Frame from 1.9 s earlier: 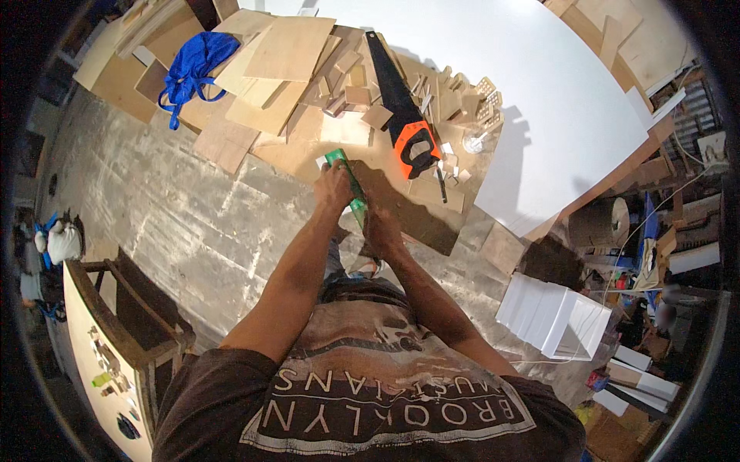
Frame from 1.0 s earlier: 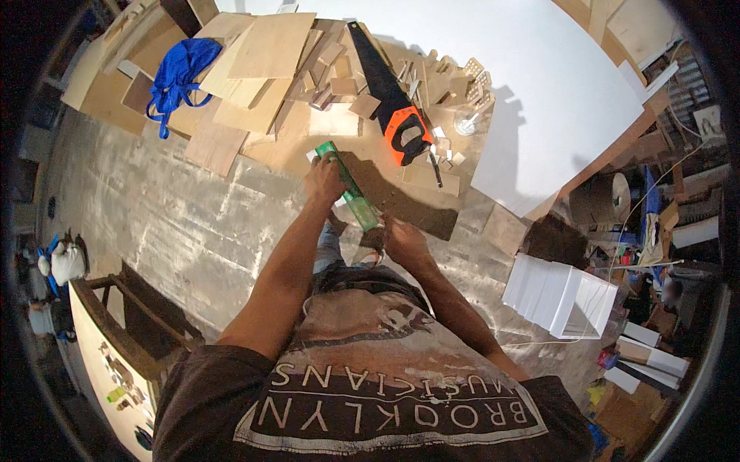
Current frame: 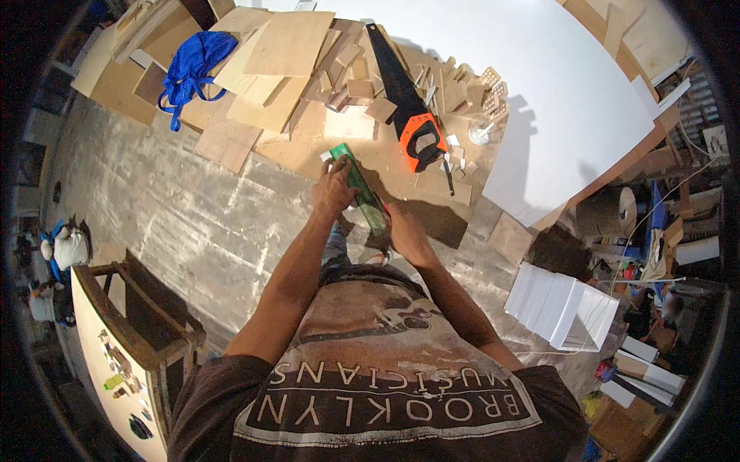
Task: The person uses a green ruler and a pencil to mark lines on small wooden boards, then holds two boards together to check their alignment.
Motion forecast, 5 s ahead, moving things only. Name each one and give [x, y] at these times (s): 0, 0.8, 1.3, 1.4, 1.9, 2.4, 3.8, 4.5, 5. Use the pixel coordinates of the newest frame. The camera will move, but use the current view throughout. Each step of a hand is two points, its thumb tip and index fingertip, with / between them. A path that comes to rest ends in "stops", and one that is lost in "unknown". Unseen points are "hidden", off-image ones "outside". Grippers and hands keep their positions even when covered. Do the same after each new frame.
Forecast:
green ruler: [361, 188] [360, 190] [360, 191] [363, 190] [385, 177] stops
red utility knife: [384, 209] [381, 209] [395, 215] [402, 218] [448, 200] [437, 202] [443, 205] stops
small white-faced wooden board: [342, 182] [342, 183] [340, 184] [342, 183] [344, 176] [345, 173] [270, 104] [356, 107] [379, 138]
brown sanding block: [336, 99] [336, 99] [336, 99] [336, 99] [336, 99] [336, 99] [358, 93] [371, 81] [425, 84]
left hand: [356, 192]/[350, 162] [354, 193]/[352, 166] [355, 192]/[348, 163] [356, 191]/[349, 162] [304, 195]/[298, 194] [353, 194]/[346, 197] [267, 113]/[266, 106] [356, 100]/[359, 86] [379, 135]/[380, 114]
right hand: [389, 215]/[387, 197] [384, 220]/[386, 209] [393, 234]/[397, 213] [391, 227]/[405, 214] [431, 214]/[437, 207] [428, 217]/[434, 209] [346, 107]/[357, 103] [376, 102]/[391, 90] [418, 99]/[428, 89]

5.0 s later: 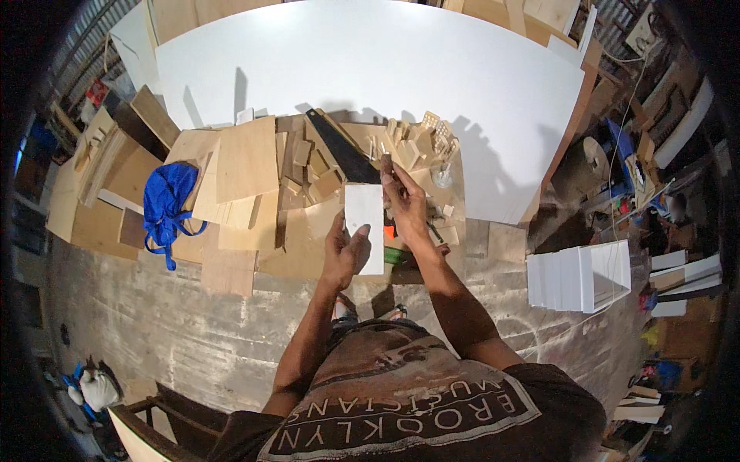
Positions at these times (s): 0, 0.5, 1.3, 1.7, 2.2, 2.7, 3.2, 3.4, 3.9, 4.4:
small white-faced wooden board: [364, 229] [370, 219] [364, 210] [369, 207] [369, 210] [364, 220] [367, 217] [367, 220] [373, 223] [371, 227]
brown sanding block: [387, 176] [405, 250] [387, 266] [386, 243] [389, 223] [379, 251] [378, 222] [374, 234] [387, 227] [414, 196]
left hand: [364, 228]/[357, 208] [372, 215]/[362, 199] [367, 209]/[360, 188] [368, 207]/[363, 187] [369, 208]/[366, 188] [364, 218]/[361, 197] [366, 214]/[372, 204] [364, 216]/[373, 210] [370, 219]/[380, 216] [372, 226]/[374, 208]
right hand: [383, 184]/[388, 168] [400, 252]/[400, 233] [388, 260]/[399, 237] [389, 243]/[397, 225] [392, 222]/[402, 207] [384, 243]/[393, 223] [384, 243]/[385, 220] [384, 254]/[383, 232] [392, 246]/[392, 226] [413, 195]/[416, 180]

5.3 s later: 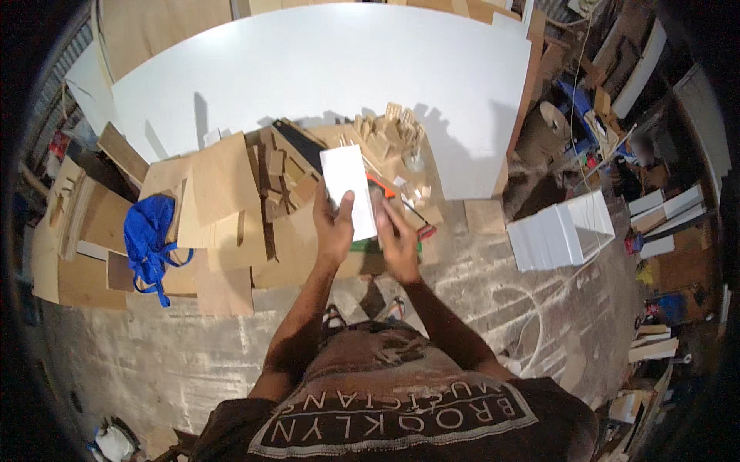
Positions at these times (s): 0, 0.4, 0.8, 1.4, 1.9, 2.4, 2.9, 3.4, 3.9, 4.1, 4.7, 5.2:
small white-faced wooden board: [348, 194] [351, 199] [366, 189] [375, 195] [366, 189] [371, 194] [368, 193] [367, 208] [368, 208] [368, 204] [384, 235] [438, 251]
brown sanding block: [378, 213] [382, 217] [396, 220] [402, 228] [393, 227] [413, 201] [391, 221] [379, 236] [382, 222] [430, 185] [404, 226] [459, 256]
left hand: [352, 188]/[339, 171] [358, 197]/[347, 183] [375, 192]/[366, 182] [383, 198]/[376, 188] [375, 192]/[366, 181] [378, 195]/[370, 182] [373, 192]/[374, 185] [366, 204]/[374, 207] [370, 209]/[376, 200] [372, 204]/[370, 190] [374, 237]/[380, 226] [423, 249]/[438, 245]
right hand: [382, 218]/[384, 201] [388, 222]/[380, 212] [398, 220]/[395, 202] [407, 229]/[404, 211] [399, 228]/[394, 209] [421, 198]/[418, 184] [396, 233]/[399, 209] [384, 254]/[376, 233] [390, 237]/[383, 219] [430, 184]/[433, 171] [414, 224]/[407, 215] [467, 256]/[459, 247]

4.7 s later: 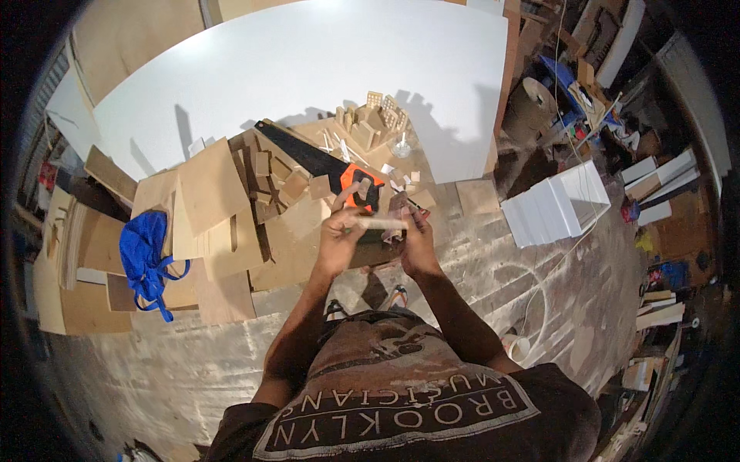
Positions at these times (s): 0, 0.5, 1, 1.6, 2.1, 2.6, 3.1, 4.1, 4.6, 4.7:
small white-faced wooden board: [377, 223] [434, 234] [442, 232] [438, 231] stops
brown sanding block: [397, 213] [455, 237] [466, 217] [452, 225] [451, 233] [453, 242] [447, 215] [450, 218] [450, 235] [449, 229]
left hand: [367, 226]/[372, 214] [418, 233]/[432, 228] [436, 232]/[439, 221] [433, 232]/[434, 211] [439, 226]/[436, 206] stops
right hand: [406, 209]/[398, 201] [464, 236]/[454, 228] [468, 215]/[461, 211] [455, 220]/[449, 217] [454, 230]/[447, 227] [453, 235]/[448, 229] [448, 211]/[441, 215] [446, 210]/[446, 223] [445, 221]/[444, 231] [446, 218]/[444, 228]

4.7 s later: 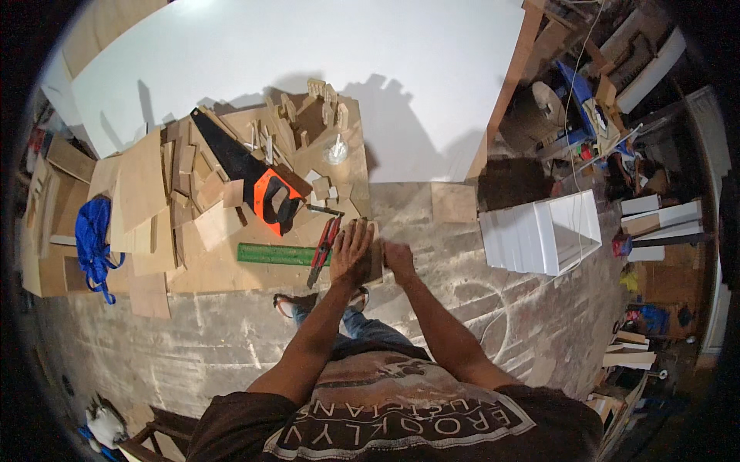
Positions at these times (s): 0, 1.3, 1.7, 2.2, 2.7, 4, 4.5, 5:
small white-faced wooden board: [364, 253] [364, 252] [360, 252] [362, 241] [384, 253] [389, 241] [393, 214] [394, 222]
brown sanding block: [385, 254] [387, 281] [385, 281] [412, 255] [419, 254] [462, 258] [447, 242] [434, 261]
left hand: [368, 251]/[369, 225] [367, 253]/[368, 226] [366, 255]/[367, 226] [372, 254]/[357, 225] [383, 265]/[387, 228] [392, 225]/[411, 210] [414, 223]/[410, 192] [419, 231]/[414, 202]
right hand: [382, 241]/[381, 251] [384, 263]/[383, 275] [382, 268]/[383, 272] [415, 249]/[408, 246] [418, 249]/[411, 239] [463, 257]/[463, 240] [452, 243]/[455, 220] [442, 250]/[449, 227]

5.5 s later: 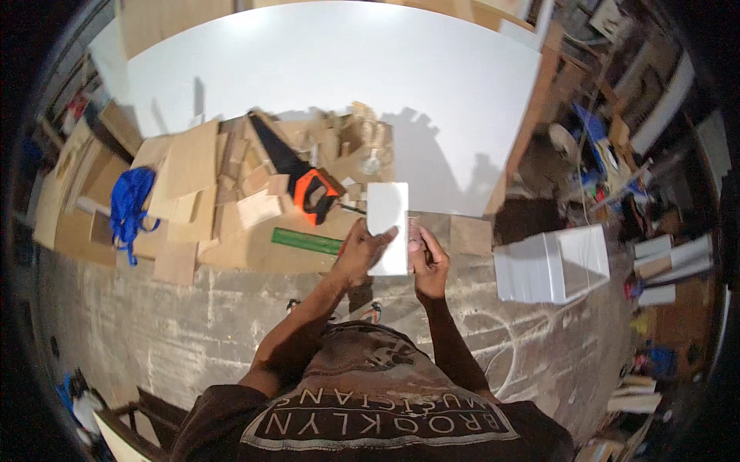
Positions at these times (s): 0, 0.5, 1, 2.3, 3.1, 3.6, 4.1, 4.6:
small white-faced wooden board: [387, 229] [233, 290] [225, 280] [276, 250] [265, 262] [202, 245] [181, 256] [208, 241]
brown sanding block: [414, 243] [291, 248] [249, 203] [230, 197] [230, 197] [230, 197] [228, 204] [214, 226]
left hand: [389, 229]/[390, 223] [232, 284]/[240, 277] [221, 273]/[227, 263] [249, 252]/[254, 249] [220, 252]/[229, 250] [217, 251]/[205, 231] [203, 254]/[182, 231] [226, 247]/[214, 220]
right hand: [415, 240]/[422, 224] [285, 247]/[289, 241] [244, 194]/[255, 190] [302, 254]/[307, 246] [295, 258]/[295, 252] [262, 231]/[261, 218] [234, 206]/[231, 192] [216, 222]/[222, 216]

